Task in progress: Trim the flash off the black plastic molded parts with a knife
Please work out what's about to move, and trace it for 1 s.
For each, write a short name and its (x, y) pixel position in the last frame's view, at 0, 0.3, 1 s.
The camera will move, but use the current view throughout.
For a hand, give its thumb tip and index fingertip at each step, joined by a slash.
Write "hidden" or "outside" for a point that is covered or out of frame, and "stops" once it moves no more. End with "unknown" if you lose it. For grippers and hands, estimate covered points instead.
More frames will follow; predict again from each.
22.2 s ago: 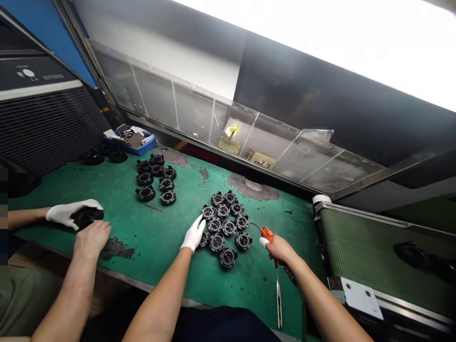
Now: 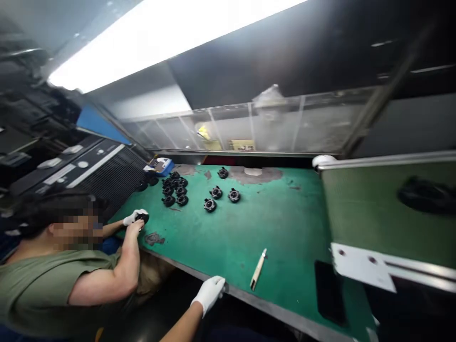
round black plastic molded part: (234, 196) (234, 196) (222, 203)
left hand: (228, 278)/(226, 285) (207, 246)/(208, 255) (203, 241)/(205, 255)

